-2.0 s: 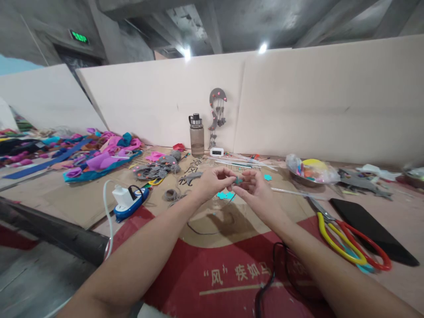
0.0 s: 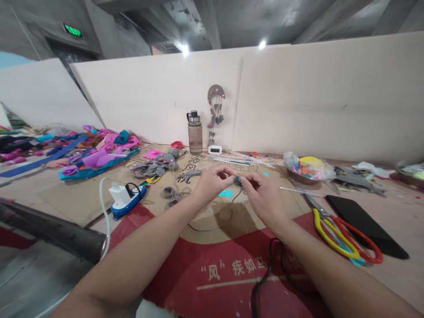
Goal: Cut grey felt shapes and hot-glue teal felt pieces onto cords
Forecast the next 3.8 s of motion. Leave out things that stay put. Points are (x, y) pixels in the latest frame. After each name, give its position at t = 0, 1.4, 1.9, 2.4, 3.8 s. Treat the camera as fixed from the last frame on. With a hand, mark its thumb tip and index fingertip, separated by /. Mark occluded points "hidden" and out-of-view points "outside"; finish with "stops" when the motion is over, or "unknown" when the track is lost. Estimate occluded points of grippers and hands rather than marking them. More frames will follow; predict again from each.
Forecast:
teal and grey felt shape on a cord: (237, 180) (207, 154) (214, 155) (217, 159) (218, 161)
blue hot glue gun: hidden hidden (257, 170) (251, 163) (245, 164)
left hand: (234, 178)/(234, 179) (205, 151)/(202, 154) (211, 154)/(209, 153) (217, 156)/(215, 158) (219, 156)/(217, 161)

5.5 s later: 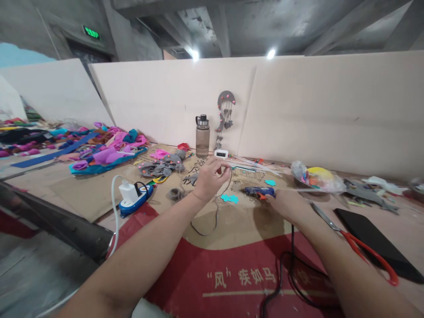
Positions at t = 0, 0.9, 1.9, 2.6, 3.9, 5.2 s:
teal and grey felt shape on a cord: (233, 168) (247, 182) (246, 184) (251, 187) (250, 191) (245, 193)
left hand: (227, 169)/(231, 169) (243, 181)/(244, 180) (245, 183)/(244, 184) (241, 181)/(240, 181) (228, 180)/(226, 177) (226, 180)/(224, 178)
right hand: (264, 192)/(275, 197) (250, 181)/(249, 184) (249, 180)/(253, 182) (251, 181)/(254, 188) (249, 184)/(257, 191) (244, 188)/(248, 195)

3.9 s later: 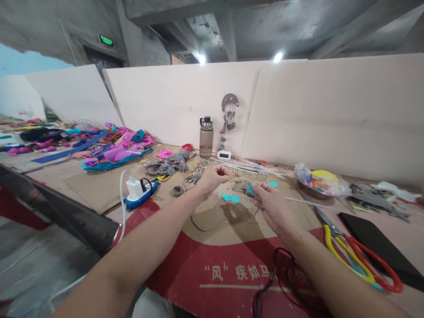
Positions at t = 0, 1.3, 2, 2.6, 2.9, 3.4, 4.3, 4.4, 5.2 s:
teal and grey felt shape on a cord: (250, 190) (244, 193) (245, 191) (247, 191) (248, 191) (246, 191) (232, 176) (229, 171) (213, 158)
left hand: (228, 179)/(227, 176) (227, 180)/(225, 177) (227, 181)/(227, 179) (232, 176)/(225, 182) (242, 181)/(241, 186) (245, 191)/(246, 189) (231, 175)/(230, 175) (228, 170)/(226, 170) (211, 157)/(210, 158)
right hand: (249, 183)/(257, 191) (244, 187)/(248, 195) (244, 187)/(249, 195) (247, 185)/(253, 193) (248, 185)/(252, 194) (247, 187)/(248, 194) (242, 191)/(242, 189) (240, 193)/(237, 194) (227, 217)/(225, 227)

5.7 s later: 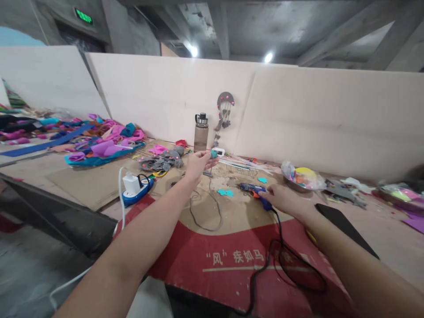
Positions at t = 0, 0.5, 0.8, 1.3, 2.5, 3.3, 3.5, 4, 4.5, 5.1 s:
teal and grey felt shape on a cord: (214, 155) (217, 158) (222, 162) (225, 165) (225, 166) (227, 166) (227, 166) (227, 165) (228, 163) (239, 175)
blue hot glue gun: (257, 192) (260, 161) (254, 169) (250, 171) (248, 173) (249, 173) (249, 173) (258, 170) (257, 191) hidden
left hand: (212, 153)/(211, 154) (216, 157)/(215, 159) (221, 161)/(219, 163) (224, 163)/(222, 166) (225, 164)/(223, 166) (225, 165)/(224, 167) (224, 165)/(224, 167) (225, 164)/(224, 166) (224, 163)/(224, 164) (235, 175)/(234, 175)
right hand: (259, 193)/(267, 199) (253, 176)/(255, 170) (248, 178)/(250, 172) (246, 183)/(245, 177) (244, 183)/(243, 178) (245, 184)/(245, 178) (245, 184)/(244, 179) (251, 180)/(254, 178) (259, 188)/(266, 194) (242, 179)/(247, 178)

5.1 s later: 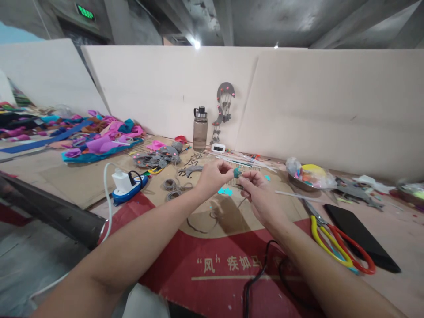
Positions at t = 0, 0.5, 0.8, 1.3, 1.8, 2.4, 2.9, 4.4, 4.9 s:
teal and grey felt shape on a cord: (237, 173) (237, 175) (237, 176) (240, 182) (240, 184) (239, 185) (240, 185) (228, 172) (214, 152)
left hand: (232, 173)/(232, 173) (238, 173)/(233, 174) (237, 174)/(233, 174) (238, 181)/(235, 180) (238, 183)/(235, 183) (237, 185)/(236, 185) (238, 181)/(241, 179) (228, 170)/(226, 171) (211, 151)/(208, 151)
right hand: (239, 177)/(246, 176) (241, 176)/(243, 181) (243, 178)/(243, 181) (244, 177)/(245, 180) (244, 179)/(242, 180) (243, 183)/(242, 184) (244, 183)/(244, 187) (240, 185)/(236, 187) (247, 182)/(245, 190)

